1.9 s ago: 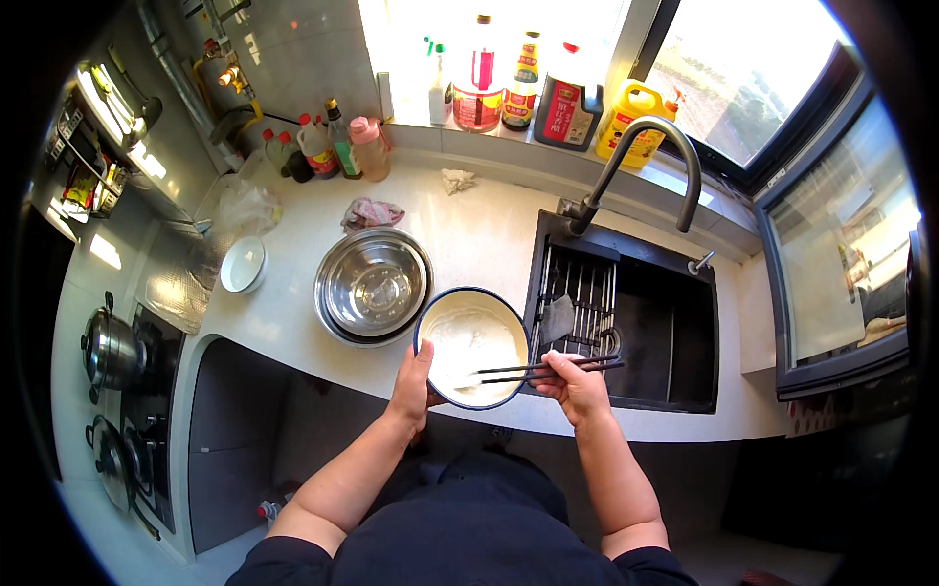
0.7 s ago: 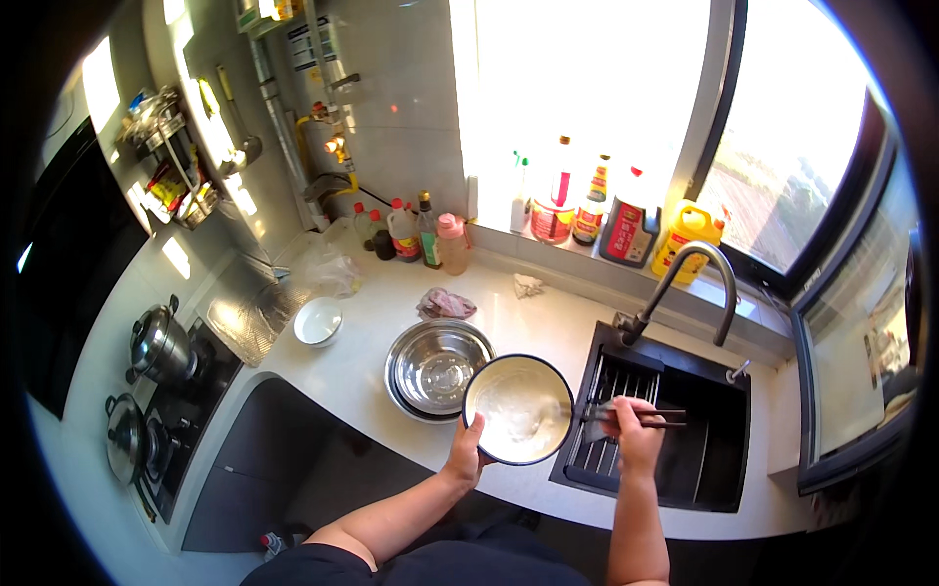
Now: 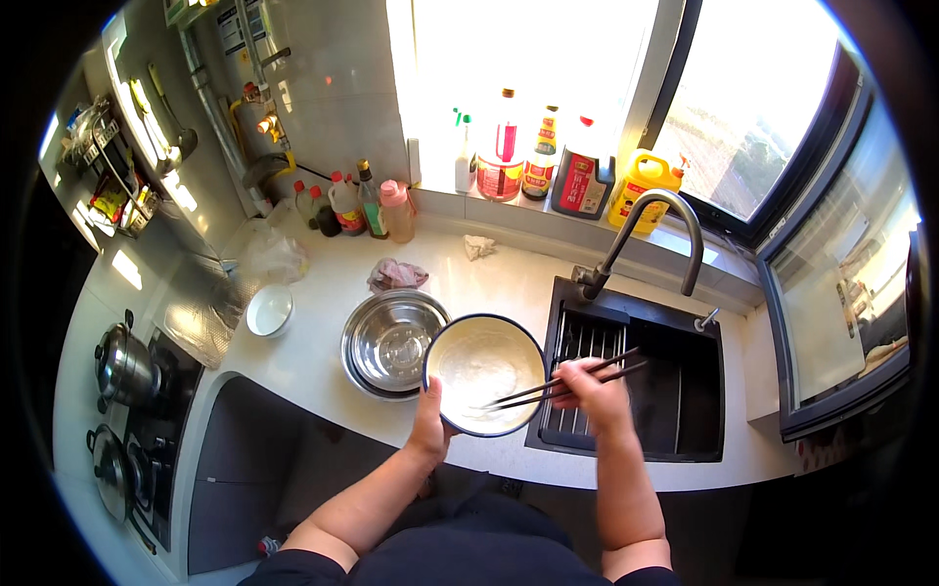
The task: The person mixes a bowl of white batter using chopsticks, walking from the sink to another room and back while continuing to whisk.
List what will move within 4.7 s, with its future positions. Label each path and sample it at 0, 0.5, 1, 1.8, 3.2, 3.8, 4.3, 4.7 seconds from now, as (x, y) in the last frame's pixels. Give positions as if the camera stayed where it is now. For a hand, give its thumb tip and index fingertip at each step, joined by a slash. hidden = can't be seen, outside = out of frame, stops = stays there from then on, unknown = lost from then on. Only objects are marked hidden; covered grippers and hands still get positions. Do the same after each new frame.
dark-rimmed bowl of batter: (484, 375) (497, 388) (489, 373) (485, 383) outside outside hidden hidden
pair of dark chopsticks: (566, 384) (540, 397) (557, 420) (539, 426) (298, 523) outside hidden hidden
left hand: (433, 375)/(457, 365) (432, 374)/(470, 371) (426, 371)/(465, 363) (425, 379)/(458, 370) outside outside unknown
right hand: (568, 361)/(564, 367) (546, 382)/(544, 386) (549, 402)/(554, 401) (534, 412)/(535, 411) (281, 525)/(286, 524) outside unknown

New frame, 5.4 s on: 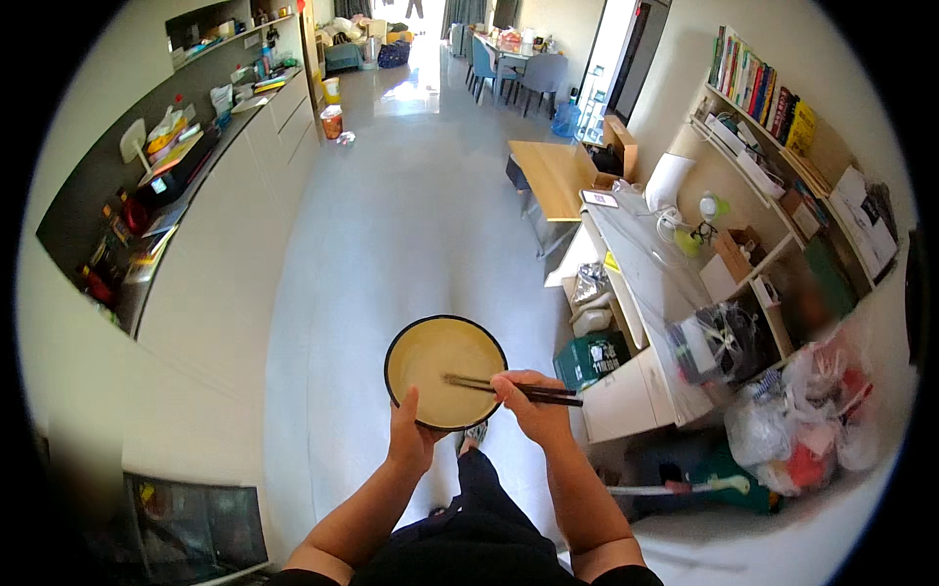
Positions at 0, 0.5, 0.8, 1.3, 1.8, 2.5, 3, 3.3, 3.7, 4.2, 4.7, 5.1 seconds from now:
dark-rimmed bowl of batter: (446, 374) (483, 200) (496, 156) (519, 122) (562, 118) (596, 125) (602, 132) (603, 143) (605, 146) (594, 145) (587, 133) (569, 122)
pair of dark chopsticks: (514, 390) (558, 200) (550, 161) (529, 121) (582, 112) (579, 111) (589, 118) (580, 128) (579, 141) (570, 142) (562, 131) (559, 104)
left hand: (405, 385)/(428, 378) (457, 197)/(471, 208) (475, 152)/(486, 162) (504, 118)/(511, 127) (547, 110)/(552, 120) (586, 115)/(589, 128) (593, 123)/(596, 134) (589, 136)/(591, 143) (593, 141)/(595, 147) (583, 142)/(585, 146) (574, 129)/(577, 135) (559, 114)/(564, 124)
right hand: (499, 382)/(502, 385) (546, 191)/(545, 197) (542, 154)/(541, 159) (525, 122)/(528, 118) (580, 109)/(580, 112) (575, 111)/(581, 109) (583, 118)/(589, 115) (581, 121)/(586, 118) (597, 198)/(610, 205) (594, 214)/(612, 226) (560, 126)/(577, 114) (554, 105)/(557, 102)

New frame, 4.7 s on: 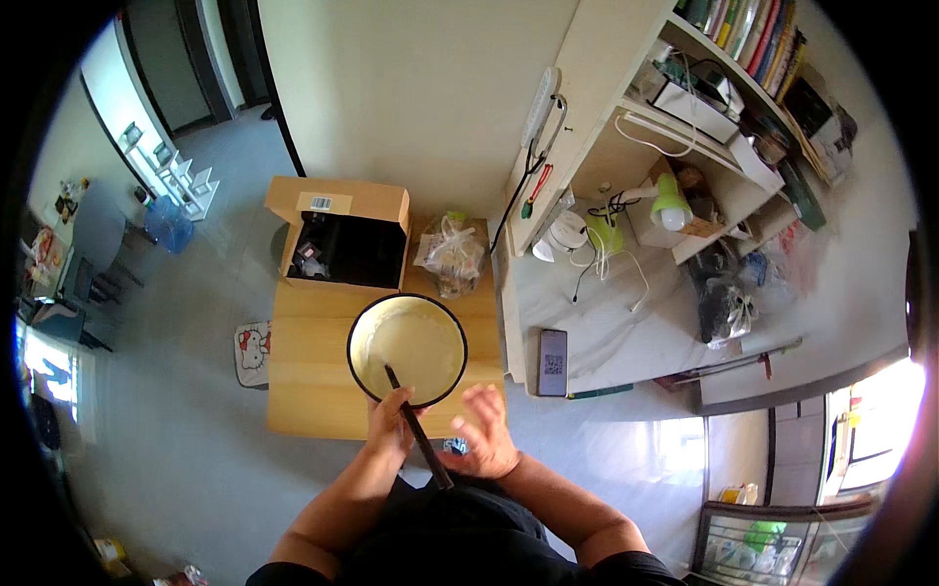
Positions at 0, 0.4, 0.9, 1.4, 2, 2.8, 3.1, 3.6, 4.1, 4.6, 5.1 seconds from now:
dark-rimmed bowl of batter: (408, 350) (396, 405) (493, 495) (579, 571) outside (721, 557) (739, 534) (766, 515) (780, 503) stops
pair of dark chopsticks: (417, 426) (397, 464) (535, 547) outside outside (722, 582) (742, 576) (769, 541) (785, 536) (794, 527) (789, 534)
left hand: (407, 389)/(406, 377) (371, 430)/(374, 406) (444, 490)/(460, 465) (560, 566)/(564, 545) outside (726, 541)/(717, 544) (743, 521)/(734, 522) (771, 505)/(762, 504) (784, 495)/(775, 495) (796, 487)/(788, 490) (794, 482)/(782, 490)
right hand: (438, 448)/(450, 419) (399, 476)/(402, 476) (537, 546)/(538, 542) outside outside (724, 582)/(725, 580) (741, 574)/(748, 573) (770, 539)/(773, 537) (785, 533)/(789, 532) (792, 525)/(797, 524) (792, 531)/(791, 531)

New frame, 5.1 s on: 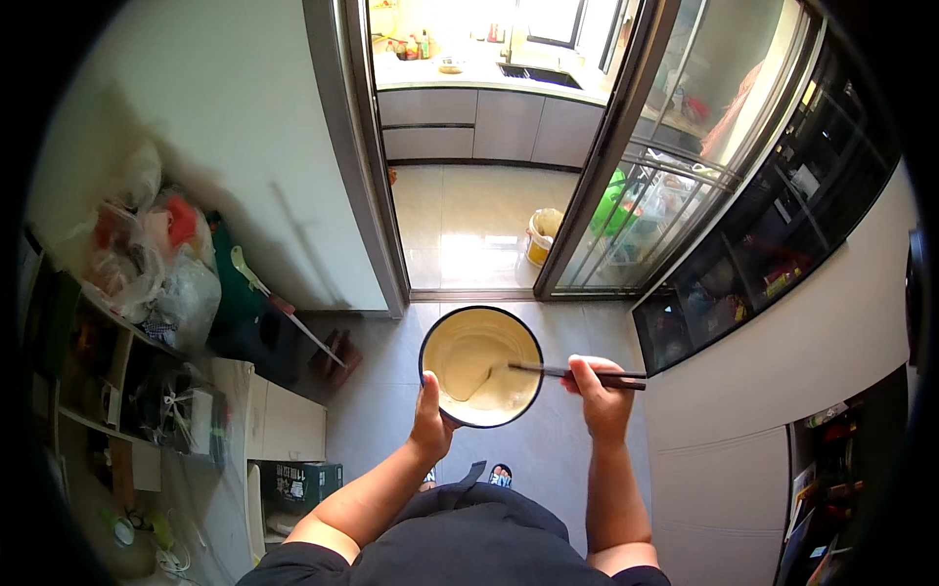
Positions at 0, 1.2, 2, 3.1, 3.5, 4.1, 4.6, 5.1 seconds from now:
dark-rimmed bowl of batter: (481, 366) (476, 371) (495, 380) (508, 373) (541, 353) (507, 263) (469, 185) (477, 133)
pair of dark chopsticks: (578, 375) (590, 395) (579, 389) (578, 389) (641, 346) (578, 250) (539, 180) (517, 154)
left hand: (425, 374)/(459, 361) (429, 374)/(446, 366) (444, 372)/(475, 369) (453, 370)/(486, 363) (496, 353)/(518, 347) (465, 255)/(486, 262) (436, 173)/(451, 182) (456, 119)/(465, 135)
right hand: (575, 363)/(572, 364) (586, 375)/(587, 387) (577, 372)/(574, 377) (584, 369)/(583, 381) (643, 331)/(638, 338) (579, 239)/(576, 244) (537, 175)/(537, 179) (520, 147)/(519, 152)

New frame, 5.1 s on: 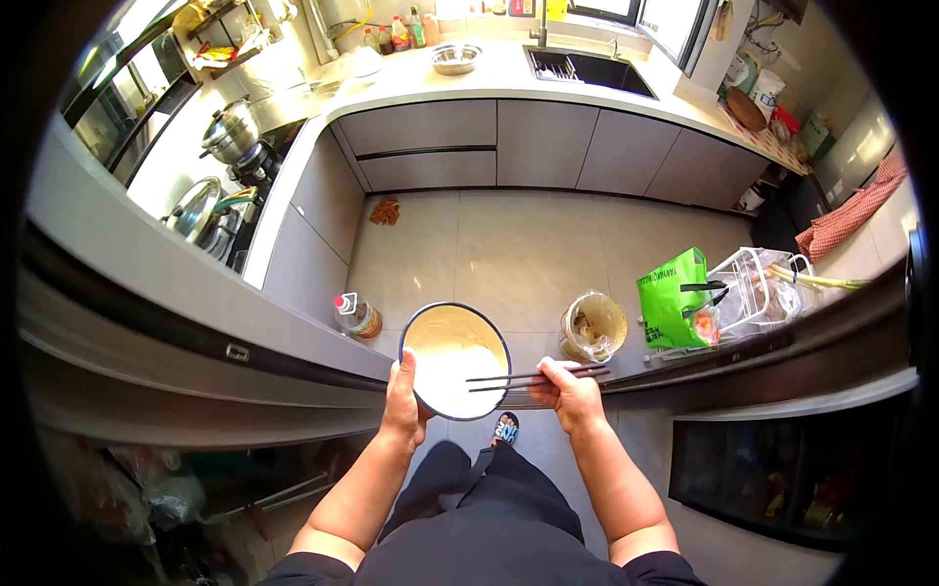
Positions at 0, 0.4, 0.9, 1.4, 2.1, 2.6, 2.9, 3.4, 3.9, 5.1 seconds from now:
dark-rimmed bowl of batter: (455, 360) (477, 237) (491, 132) (529, 92) (540, 55) (529, 44) (534, 35) (539, 35) (534, 36) (528, 34)
pair of dark chopsticks: (538, 378) (554, 257) (558, 135) (574, 83) (572, 43) (572, 35) (563, 24) stops
left hand: (405, 348)/(435, 346) (433, 219)/(457, 231) (457, 115)/(474, 131) (496, 75)/(516, 90) (510, 43)/(526, 55) (505, 34)/(519, 45) (507, 25)/(519, 34) (514, 27)/(527, 36) (512, 27)/(524, 36) (507, 27)/(519, 35)
right hand: (547, 362)/(543, 367) (560, 242)/(558, 249) (559, 125)/(558, 129) (571, 77)/(570, 81) (570, 41)/(570, 43) (571, 32)/(570, 34) (563, 21)/(562, 23) (571, 22)/(571, 25) (571, 23)/(572, 27) (563, 22)/(563, 26)

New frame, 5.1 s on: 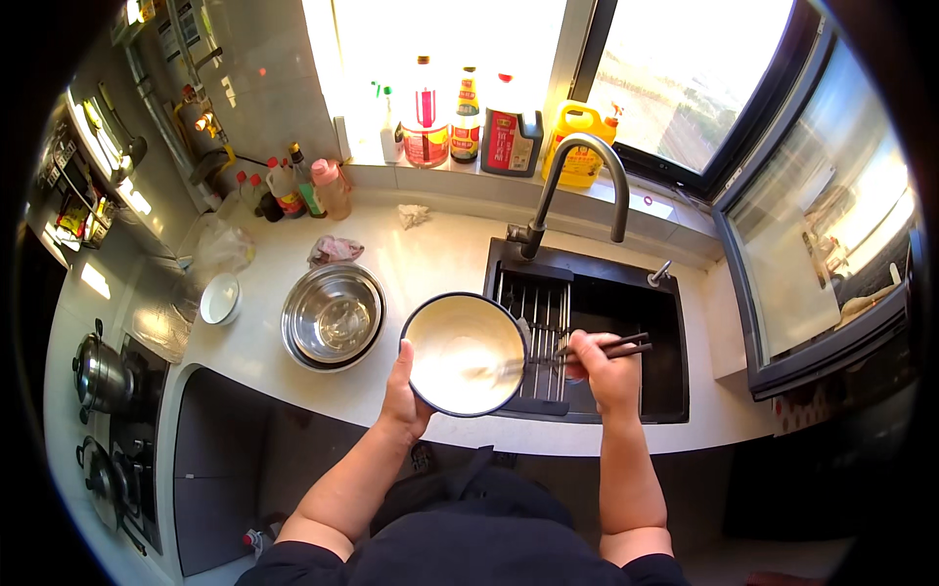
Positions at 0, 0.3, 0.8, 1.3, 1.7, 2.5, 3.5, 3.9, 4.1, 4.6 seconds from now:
dark-rimmed bowl of batter: (464, 355) (484, 367) (467, 352) (469, 360) (464, 361) (460, 341) (488, 366) (463, 345) (465, 352) (472, 367)
pair of dark chopsticks: (580, 353) (550, 359) (516, 413) (533, 408) (533, 420) (553, 373) (556, 356) (586, 344) (578, 349) (571, 352)
left hand: (409, 341)/(447, 337) (418, 348)/(454, 344) (403, 340)/(440, 333) (400, 336)/(445, 334) (395, 323)/(444, 328) (398, 320)/(439, 320) (422, 339)/(457, 338) (409, 330)/(447, 328) (406, 332)/(443, 329) (415, 345)/(450, 344)
right hand: (563, 345)/(559, 352) (555, 348)/(551, 351) (509, 415)/(514, 405) (526, 414)/(529, 405) (532, 422)/(533, 412) (548, 365)/(552, 363) (558, 345)/(555, 347) (576, 331)/(574, 337) stops

